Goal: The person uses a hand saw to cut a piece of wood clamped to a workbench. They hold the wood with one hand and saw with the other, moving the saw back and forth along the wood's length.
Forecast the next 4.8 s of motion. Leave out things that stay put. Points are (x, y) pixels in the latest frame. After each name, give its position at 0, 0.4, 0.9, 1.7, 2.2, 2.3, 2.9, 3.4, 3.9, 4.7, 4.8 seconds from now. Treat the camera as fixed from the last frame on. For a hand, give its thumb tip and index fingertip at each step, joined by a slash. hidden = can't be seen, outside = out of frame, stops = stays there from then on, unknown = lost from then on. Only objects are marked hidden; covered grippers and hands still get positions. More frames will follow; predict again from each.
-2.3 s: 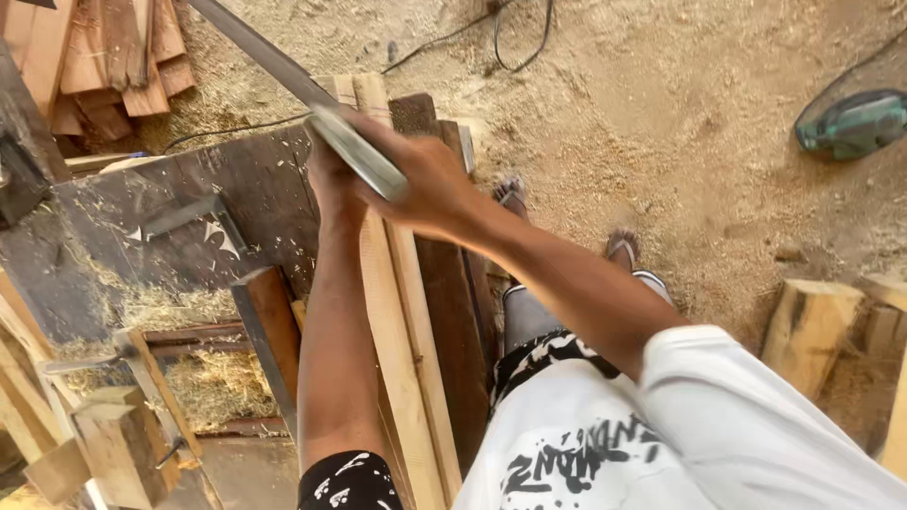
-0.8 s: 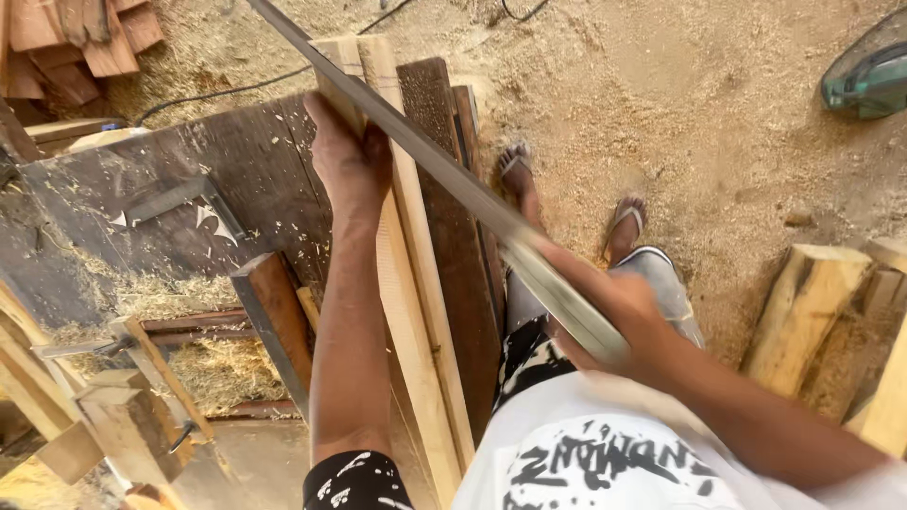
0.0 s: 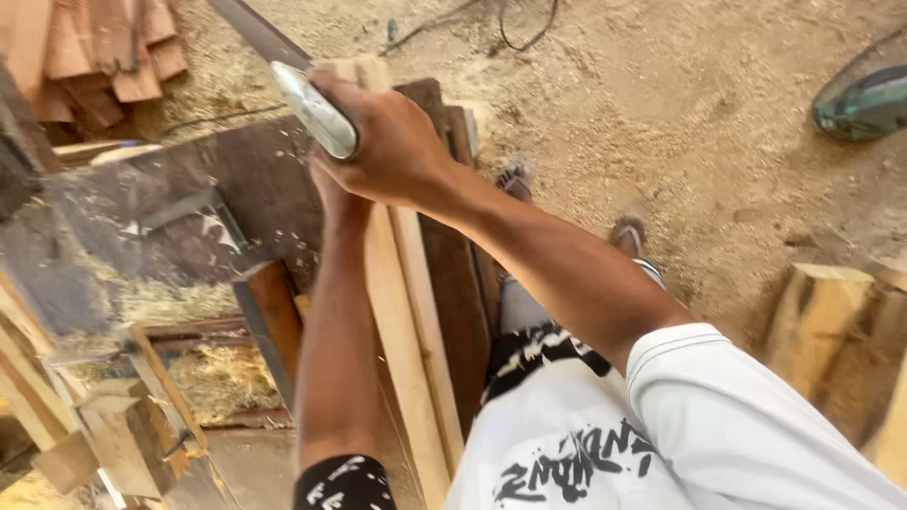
hand saw: (283, 68) (399, 147) (469, 192) (309, 75) (391, 130) (305, 61) (321, 82) (400, 132) (472, 186) (342, 96) (359, 108)
long pale wooden plank: (401, 297) (399, 287) (401, 279) (404, 288) (403, 285) (404, 279) (407, 290) (403, 283) (405, 271) (408, 289) (403, 283)
left hand: (333, 108)/(331, 102) (365, 131)/(328, 114) (366, 134)/(332, 115) (360, 118)/(335, 100) (369, 119)/(338, 104) (373, 117)/(343, 98) (362, 113)/(336, 98) (371, 117)/(337, 102) stops
right hand: (338, 157)/(327, 87) (489, 258)/(483, 207) (563, 315)/(554, 258) (345, 164)/(327, 81) (453, 221)/(438, 163) (346, 150)/(330, 83) (368, 165)/(349, 96) (458, 215)/(445, 157) (551, 287)/(536, 232) (417, 181)/(396, 120) (455, 211)/(438, 152)

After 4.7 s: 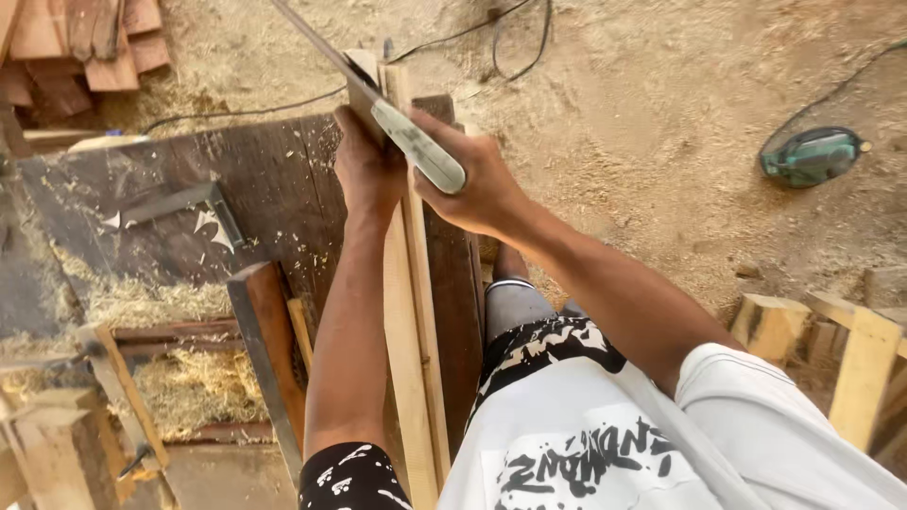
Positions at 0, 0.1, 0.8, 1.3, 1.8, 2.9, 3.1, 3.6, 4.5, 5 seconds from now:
hand saw: (371, 99) (389, 111) (292, 143) (365, 233) (267, 223) (292, 209) (377, 247) (261, 104) (442, 136) (474, 164)
long pale wooden plank: (410, 290) (405, 285) (412, 228) (419, 244) (410, 208) (419, 126) (409, 82) (392, 95) (406, 285) (415, 289)
left hand: (392, 122)/(359, 110) (390, 122)/(358, 106) (393, 130)/(349, 102) (342, 47)/(325, 29) (362, 53)/(337, 13) (336, 42)/(327, 23) (340, 43)/(327, 19) (291, 48)/(284, 29) (401, 158)/(357, 124) (391, 137)/(360, 112)
right hand: (433, 186)/(421, 126) (469, 215)/(461, 159) (505, 315)/(499, 246) (598, 343)/(568, 305) (546, 313)/(510, 289) (536, 240)/(543, 234) (528, 238)/(540, 235) (532, 114)/(532, 123) (509, 234)/(516, 178) (565, 284)/(570, 228)

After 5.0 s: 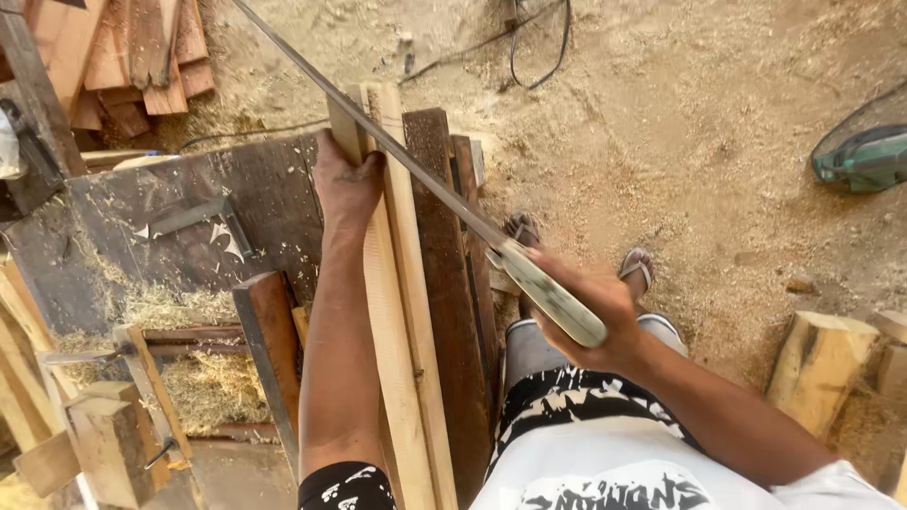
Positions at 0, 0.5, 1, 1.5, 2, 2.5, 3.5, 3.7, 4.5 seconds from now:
hand saw: (432, 184) (322, 80) (308, 72) (316, 74) (313, 79) (719, 71) (777, 23) outside (333, 187)
long pale wooden plank: (401, 305) (402, 308) (397, 306) (395, 295) (394, 296) (391, 297) (407, 332) (401, 356) (400, 393)
left hand: (377, 154)/(345, 131) (370, 136)/(341, 115) (366, 137)/(338, 122) (373, 140)/(341, 120) (375, 144)/(342, 124) (372, 145)/(340, 128) (408, 332)/(378, 345) (402, 338)/(374, 346) outside
right hand: (532, 308)/(530, 250) (377, 185)/(360, 107) (360, 177)/(346, 108) (373, 184)/(357, 111) (371, 188)/(354, 119) (762, 241)/(745, 252) (843, 21)/(853, 31) outside/(808, 14) (323, 153)/(363, 153)

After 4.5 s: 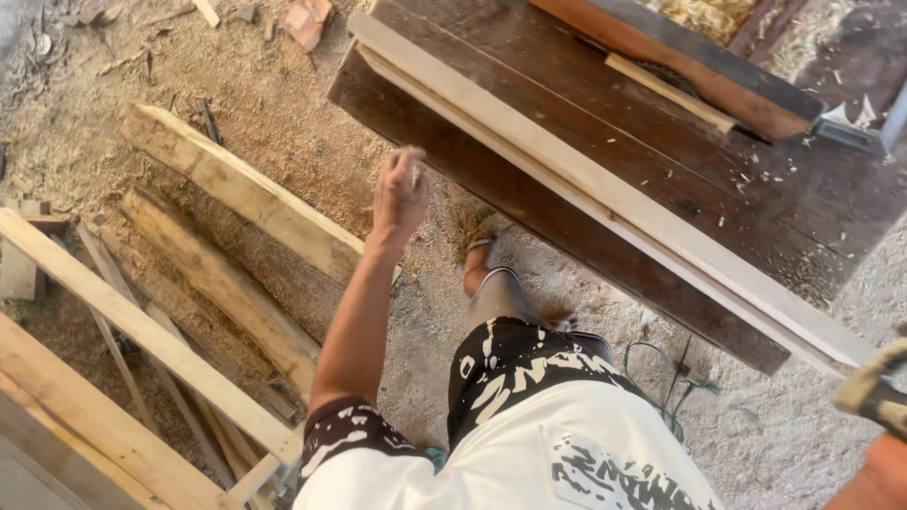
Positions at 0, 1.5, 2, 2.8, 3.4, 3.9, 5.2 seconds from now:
hand saw: (876, 390) (356, 86) (329, 24) (331, 41) (328, 37) (324, 21) (330, 33)
long pale wooden plank: (602, 191) (536, 172) (506, 151) (497, 146) (490, 146) (486, 141) (479, 135)
left hand: (423, 172)/(421, 158) (338, 42)/(358, 60) (339, 43)/(359, 51) (346, 42)/(360, 51) (344, 38)/(360, 51) (357, 56)/(358, 64) (361, 68)/(355, 49)
right hand: outside/(882, 435) (365, 169)/(378, 126) (333, 138)/(352, 85) (329, 160)/(348, 99) (318, 152)/(343, 94) (313, 129)/(338, 67) (314, 136)/(340, 74)

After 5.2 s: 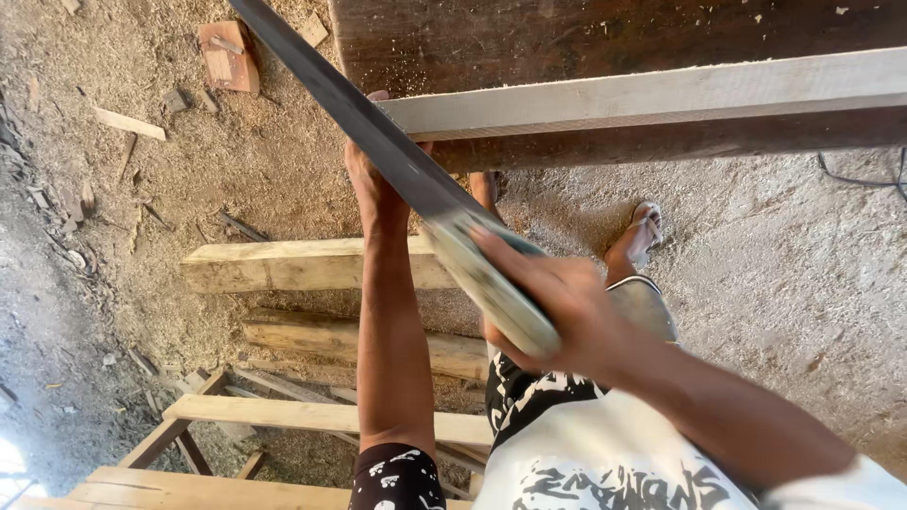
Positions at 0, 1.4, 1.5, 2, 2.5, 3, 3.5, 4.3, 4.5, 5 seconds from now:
hand saw: (404, 167) (401, 170) (378, 155) (343, 132) (433, 198) (427, 190) (408, 177) (424, 185) (403, 165) (405, 177)
long pale wooden plank: (645, 98) (640, 88) (650, 93) (654, 100) (625, 106) (627, 105) (629, 108) (609, 103) (603, 103) (592, 104)
left hand: (413, 133)/(387, 113) (397, 133)/(385, 121) (399, 138)/(389, 126) (416, 161)/(412, 149) (383, 147)/(382, 138) (394, 156)/(399, 147) (406, 153)/(405, 144) (390, 148)/(390, 144) (395, 152)/(389, 141) (390, 154)/(397, 151)
right hand: (491, 322)/(485, 233) (476, 330)/(483, 245) (457, 310)/(461, 223) (447, 297)/(442, 201) (540, 377)/(547, 277) (556, 382)/(557, 289) (544, 345)/(542, 260) (557, 341)/(556, 269) (538, 330)/(541, 258) (548, 335)/(553, 283)

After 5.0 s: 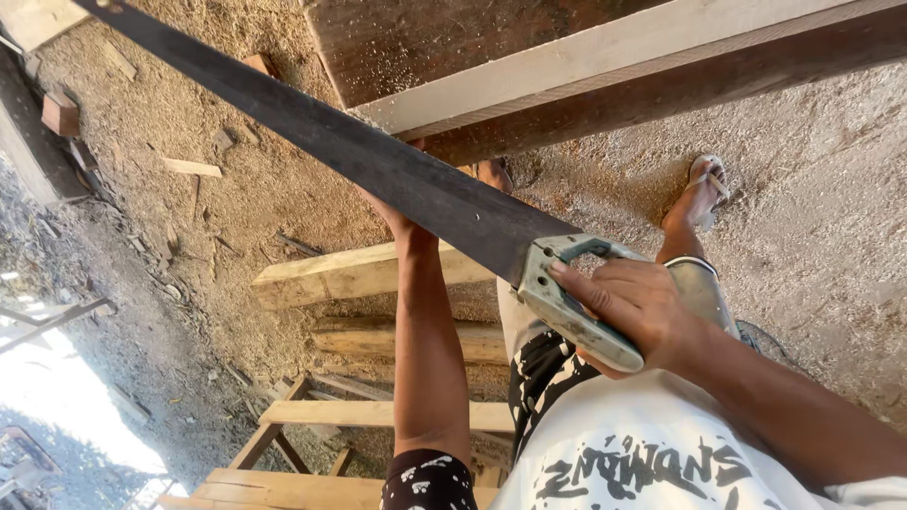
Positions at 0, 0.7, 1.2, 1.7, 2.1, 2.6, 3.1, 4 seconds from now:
hand saw: (390, 173) (371, 161) (407, 157) (418, 194) (590, 129) (405, 188) (417, 177) (430, 184)
long pale wooden plank: (602, 57) (620, 55) (613, 18) (615, 53) (616, 53) (602, 55) (638, 50) (625, 48)
left hand: (392, 149)/(399, 145) (398, 142)/(409, 139) (367, 128)/(383, 124) (365, 128)/(380, 121) (475, 156)/(437, 98) (340, 137)/(362, 116) (384, 131)/(392, 146) (357, 132)/(390, 150)
right hand: (567, 322)/(558, 267) (556, 307)/(539, 249) (558, 328)/(556, 258) (614, 347)/(613, 307) (633, 284)/(649, 239) (564, 330)/(564, 280) (558, 325)/(550, 266) (600, 326)/(592, 275)

